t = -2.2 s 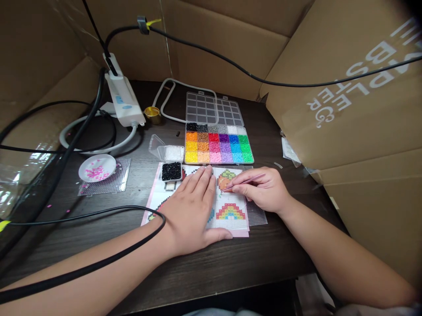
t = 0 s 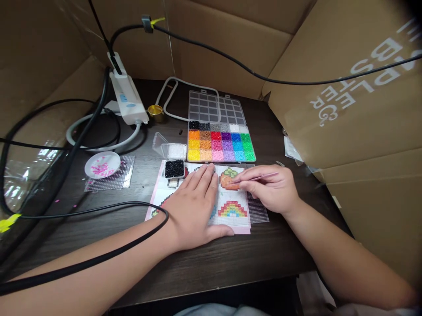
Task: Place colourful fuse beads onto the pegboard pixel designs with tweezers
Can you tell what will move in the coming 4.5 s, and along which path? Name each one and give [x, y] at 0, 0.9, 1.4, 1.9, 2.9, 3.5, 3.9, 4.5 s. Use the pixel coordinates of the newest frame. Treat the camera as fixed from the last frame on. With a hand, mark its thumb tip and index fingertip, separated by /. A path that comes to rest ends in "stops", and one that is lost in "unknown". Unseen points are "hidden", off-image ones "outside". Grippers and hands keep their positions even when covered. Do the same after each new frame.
pink tweezers: [251, 179] [249, 183] [248, 181] [278, 146] [278, 146] [278, 145] [276, 145] [280, 144]
right hand: [237, 183]/[236, 181] [231, 190]/[230, 187] [234, 187]/[232, 184] [266, 145]/[264, 149] [265, 146]/[262, 149] [267, 143]/[266, 147] [266, 141]/[266, 148] [271, 139]/[272, 146]

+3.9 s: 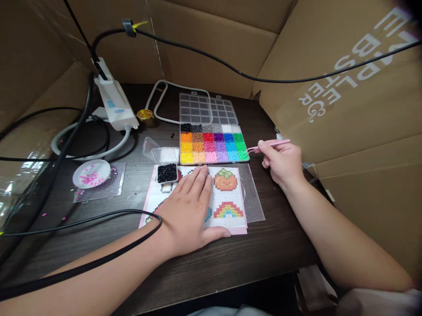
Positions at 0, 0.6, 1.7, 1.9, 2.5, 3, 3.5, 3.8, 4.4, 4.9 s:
pink tweezers: [268, 144] [271, 143] [277, 144] [279, 143] [278, 145] [276, 145] [279, 147] [279, 148] [278, 159] [234, 202]
left hand: [230, 234]/[211, 177] [230, 234]/[211, 177] [221, 227]/[211, 183] [218, 228]/[212, 185] [222, 225]/[215, 187] [220, 226]/[218, 192] [221, 222]/[236, 198] [199, 204]/[192, 202] [208, 197]/[171, 223] [202, 179]/[202, 209]
right hand: [258, 141]/[259, 147] [263, 138]/[264, 145] [270, 137]/[268, 143] [271, 138]/[268, 143] [272, 138]/[267, 143] [269, 140]/[265, 144] [272, 141]/[268, 145] [272, 142]/[267, 148] [276, 160]/[263, 151] [236, 217]/[213, 212]

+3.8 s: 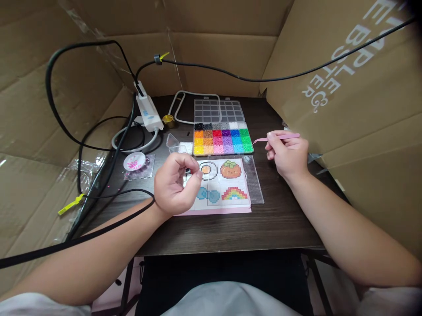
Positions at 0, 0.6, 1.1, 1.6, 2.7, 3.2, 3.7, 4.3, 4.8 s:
pink tweezers: [276, 137] [269, 145] [233, 181] [241, 181] [244, 182] [242, 177] [233, 178] [235, 177] [258, 156]
left hand: [202, 176]/[195, 172] [206, 170]/[182, 186] [205, 160]/[206, 184] [208, 162]/[208, 185] [225, 186]/[213, 186] [231, 222]/[226, 168] [234, 215]/[221, 163] [229, 207]/[221, 163] [240, 239]/[245, 214]
right hand: [268, 132]/[266, 138] [266, 146]/[258, 140] [235, 193]/[215, 187] [241, 193]/[229, 191] [244, 195]/[230, 192] [247, 209]/[227, 185] [233, 209]/[219, 185] [237, 209]/[220, 184] [249, 161]/[242, 157]

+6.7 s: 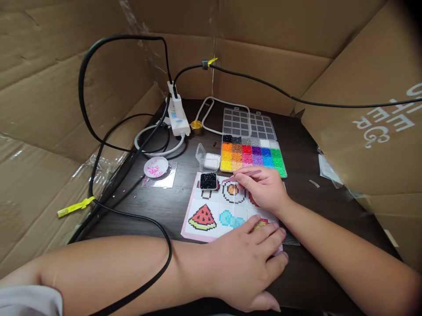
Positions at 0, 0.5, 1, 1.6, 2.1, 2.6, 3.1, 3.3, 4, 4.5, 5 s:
pink tweezers: [241, 175] [241, 176] [255, 168] [253, 172] [253, 169] [230, 148] [245, 178] [243, 177] [240, 180] [250, 159] [234, 149]
right hand: [235, 174]/[232, 179] [235, 176]/[231, 180] [248, 167]/[245, 173] [244, 170]/[241, 177] [245, 167]/[242, 173] [224, 145]/[221, 155] [236, 177]/[233, 182] [233, 179]/[229, 182] [231, 181]/[228, 184] [248, 155]/[244, 160] [226, 146]/[226, 154]

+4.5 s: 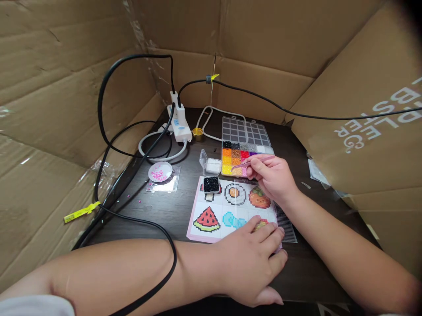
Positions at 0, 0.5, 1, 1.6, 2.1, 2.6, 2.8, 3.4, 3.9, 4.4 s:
pink tweezers: [251, 162] [236, 154] [253, 158] [271, 187] [267, 192] [271, 201] [270, 201] [265, 193] [270, 190] [303, 173]
right hand: [249, 159]/[245, 164] [229, 151]/[228, 158] [245, 154]/[240, 156] [270, 179]/[269, 188] [271, 189]/[275, 191] [273, 196]/[277, 194] [272, 195]/[276, 193] [269, 188]/[269, 188] [274, 184]/[274, 184] [293, 172]/[286, 170]

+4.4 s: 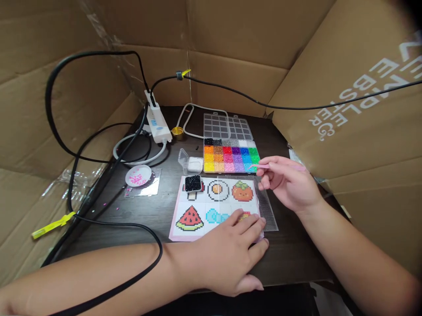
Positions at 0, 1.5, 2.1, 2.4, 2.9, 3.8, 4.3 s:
pink tweezers: [276, 166] [265, 177] stops
left hand: [267, 292]/[266, 240] [268, 290]/[267, 241] [267, 289]/[266, 241] [267, 290]/[266, 242] [268, 291]/[266, 243] [268, 290]/[266, 243] [237, 214]/[223, 207]
right hand: [267, 166]/[261, 164] [256, 171]/[250, 175] [255, 171]/[250, 177] [255, 172]/[250, 176] [255, 172]/[249, 176] [255, 172]/[250, 176] [258, 173]/[253, 179]

